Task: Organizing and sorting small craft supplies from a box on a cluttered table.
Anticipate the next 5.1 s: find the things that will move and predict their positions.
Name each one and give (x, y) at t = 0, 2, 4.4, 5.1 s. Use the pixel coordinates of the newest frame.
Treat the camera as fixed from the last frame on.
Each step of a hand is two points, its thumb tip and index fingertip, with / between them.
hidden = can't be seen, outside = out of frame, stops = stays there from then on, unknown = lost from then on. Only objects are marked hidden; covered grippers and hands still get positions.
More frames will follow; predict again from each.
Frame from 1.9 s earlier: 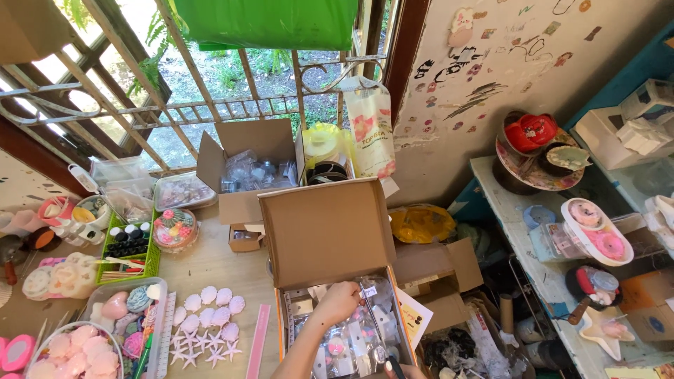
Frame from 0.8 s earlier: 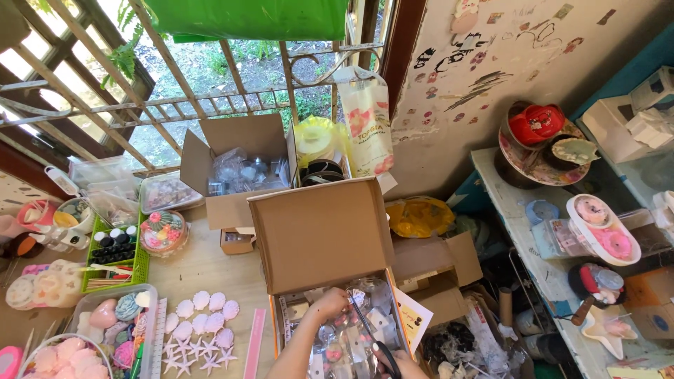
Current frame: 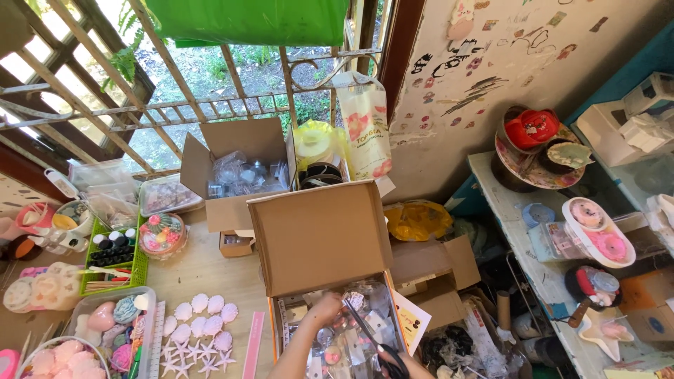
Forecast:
black-handled scissors: (377, 344) (381, 350) (396, 367) (393, 363)
short white label strip: (351, 301) (364, 290) (353, 301) (350, 301)
left hand: (337, 312)/(340, 313) (352, 294)/(356, 302) (344, 303)/(347, 297) (303, 329)/(298, 328)
right hand: (380, 348)/(382, 364) (376, 367)/(375, 362) outside unknown

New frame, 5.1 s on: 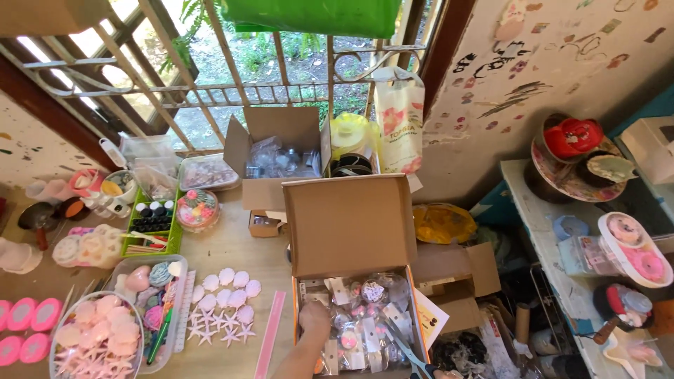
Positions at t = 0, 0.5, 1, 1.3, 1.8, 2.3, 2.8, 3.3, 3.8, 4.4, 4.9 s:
black-handled scissors: (410, 356) (407, 353) (407, 353) (407, 353) (407, 352) (413, 356) (394, 335) (394, 333) (394, 333) (393, 335) (395, 343)
long white label strip: hidden (309, 304) (370, 310) (378, 337) (346, 331) (333, 309) (364, 290) (370, 289) (370, 290) (368, 290) (361, 298)
left hand: (324, 313)/(319, 311) (321, 313)/(320, 314) (367, 350)/(361, 346) (364, 328)/(369, 321) (345, 306)/(347, 303) (363, 291)/(362, 293) (366, 289)/(366, 293) (369, 290)/(368, 295) (369, 291)/(368, 296) (367, 291)/(367, 296) (368, 291)/(368, 283)

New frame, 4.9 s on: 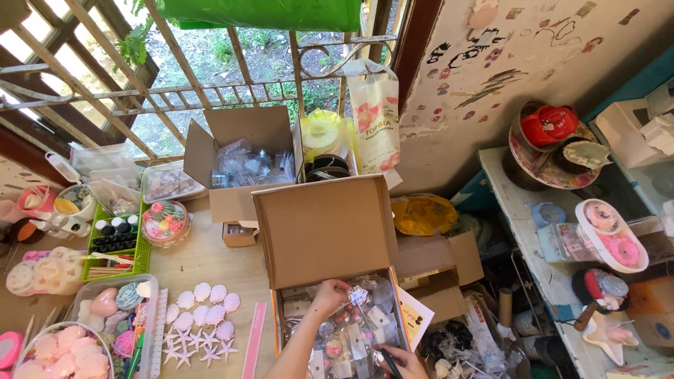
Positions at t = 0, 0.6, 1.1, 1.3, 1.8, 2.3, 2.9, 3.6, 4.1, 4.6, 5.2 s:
long white label strip: (343, 304) (346, 306) (346, 305) (346, 304) (348, 299) (346, 300) (334, 315) stops
left hand: (350, 298)/(350, 288) (353, 298)/(352, 290) (351, 299)/(349, 289) (351, 299)/(349, 290) (349, 299)/(347, 291) (341, 299)/(345, 294) (348, 300)/(348, 293) (354, 311)/(364, 301) stops
right hand: (379, 360)/(374, 348) (385, 350)/(377, 347) (385, 346)/(376, 346) (385, 346)/(375, 346) (382, 346)/(374, 344) (387, 346)/(377, 348) (396, 355)/(384, 352) stops

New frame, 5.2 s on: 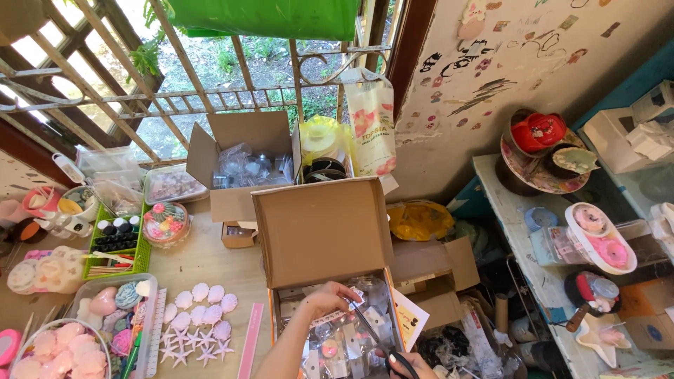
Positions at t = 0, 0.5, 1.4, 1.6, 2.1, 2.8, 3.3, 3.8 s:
black-handled scissors: (382, 345) (389, 354) (392, 308) (392, 311) (388, 345) (388, 346) (389, 347) (397, 356)
long white label strip: (327, 317) (333, 315) (358, 333) (350, 327) (333, 311) stops
left hand: (348, 313)/(359, 303) (347, 303)/(351, 292) (370, 311)/(365, 300) (362, 312)/(372, 300) (352, 298)/(367, 287) (355, 304)/(371, 295) (354, 305)/(371, 297) (344, 301)/(354, 289)
right hand: (391, 357)/(379, 354) (395, 368)/(386, 366) (372, 325)/(383, 309) (381, 331)/(383, 316) (397, 368)/(389, 352) unknown

